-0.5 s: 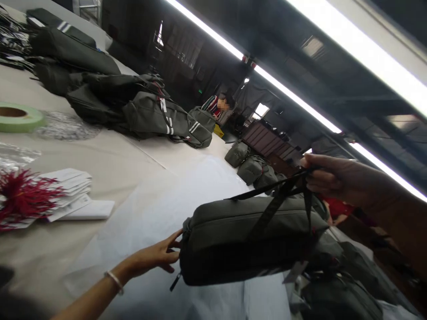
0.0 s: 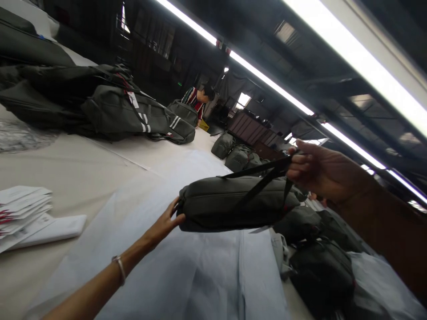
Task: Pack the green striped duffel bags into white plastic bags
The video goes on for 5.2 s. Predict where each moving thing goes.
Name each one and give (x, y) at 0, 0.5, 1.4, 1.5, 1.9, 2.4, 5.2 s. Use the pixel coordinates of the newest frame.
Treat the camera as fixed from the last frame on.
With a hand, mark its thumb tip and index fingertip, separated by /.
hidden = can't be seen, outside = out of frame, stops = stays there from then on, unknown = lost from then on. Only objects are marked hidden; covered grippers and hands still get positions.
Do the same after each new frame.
green striped duffel bag: (235, 204) (198, 226) (199, 227) (200, 228) (204, 235) (201, 229) (240, 188)
left hand: (184, 213)/(178, 197) (228, 259)/(225, 238) (222, 242)/(220, 242) (227, 231)/(224, 234) (234, 175)/(234, 173) (181, 186)/(176, 191) (188, 151)/(189, 158)
right hand: (292, 144)/(293, 147) (249, 177)/(248, 174) (232, 236)/(232, 232) (229, 237)/(232, 231) (221, 236)/(228, 232) (219, 211)/(223, 199) unknown

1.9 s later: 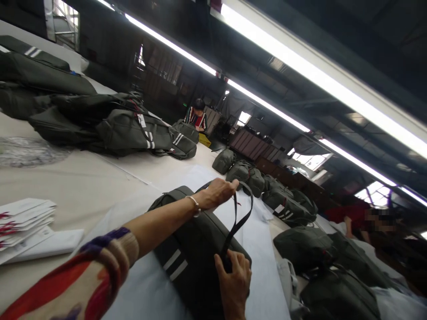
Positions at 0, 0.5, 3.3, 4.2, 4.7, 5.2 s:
green striped duffel bag: (199, 253) (196, 246) (237, 203) (194, 197) (195, 211) (197, 215)
left hand: (229, 189)/(230, 187) (179, 200)/(173, 206) (187, 166)/(188, 173) (164, 171)/(163, 178) (160, 181)/(161, 186) (157, 186)/(157, 189)
right hand: (218, 255)/(225, 252) (215, 227)/(220, 215) unknown

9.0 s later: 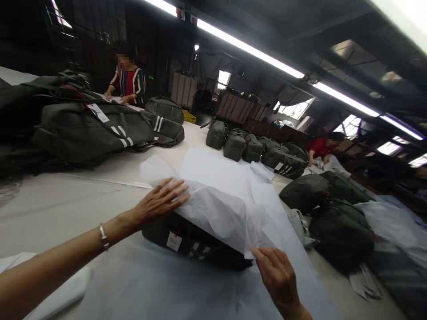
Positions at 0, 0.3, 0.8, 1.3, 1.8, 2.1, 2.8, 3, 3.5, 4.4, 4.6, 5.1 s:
green striped duffel bag: (197, 238) (197, 238) (197, 238) (197, 238) (200, 244) (204, 247) (206, 269) stops
white translucent wrapping sheet: (210, 209) (218, 203) (210, 204) (191, 284) (196, 299) (204, 312) outside outside outside (219, 240) (213, 232) (205, 218)
left hand: (177, 203)/(190, 200) (166, 179)/(179, 177) (139, 203)/(148, 205) (104, 247)/(100, 245) outside outside outside outside unknown
right hand: (261, 256)/(253, 251) (268, 251)/(262, 246) (296, 240)/(294, 234) (229, 214)/(232, 201) (231, 217)/(237, 201) (237, 237)/(246, 215) unknown

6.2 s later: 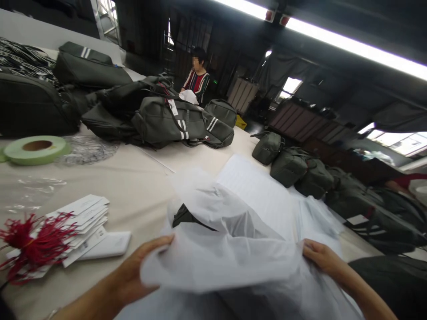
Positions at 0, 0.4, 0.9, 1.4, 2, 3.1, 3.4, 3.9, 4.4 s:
white translucent wrapping sheet: (230, 249) (239, 236) (235, 234) (227, 223) (244, 241) (320, 276) (306, 276) (281, 265) (254, 248)
left hand: (173, 237)/(187, 237) (201, 178)/(191, 163) (192, 161)/(187, 164) (299, 287)/(305, 254) (288, 275)/(291, 244) (334, 275)/(312, 267) (328, 274)/(309, 267) (316, 248)/(307, 246) (302, 234)/(295, 229)
right hand: (294, 245)/(307, 256) (295, 243)/(307, 256) (296, 242)/(308, 255) (299, 244)/(309, 253) outside/(340, 315) outside outside outside (298, 279)/(295, 257)

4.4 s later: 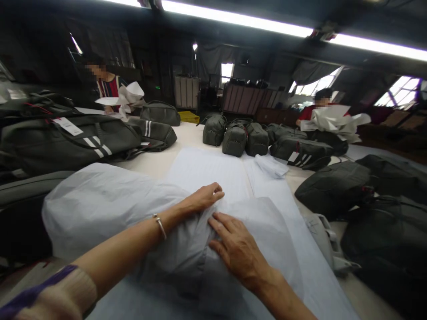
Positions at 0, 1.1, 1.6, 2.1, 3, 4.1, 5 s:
white translucent wrapping sheet: (167, 236) (136, 239) (165, 240) (204, 246) (185, 243) (175, 236) (153, 238)
left hand: (221, 195)/(220, 192) (223, 275)/(223, 234) (221, 232)/(218, 226) (227, 232)/(216, 219) (224, 235)/(223, 227) (227, 236)/(223, 227) (237, 251)/(223, 227)
right hand: (212, 240)/(208, 220) (216, 231)/(212, 217) (307, 214)/(298, 216) (348, 252)/(345, 255) (300, 214)/(297, 216) (213, 214)/(204, 204) unknown

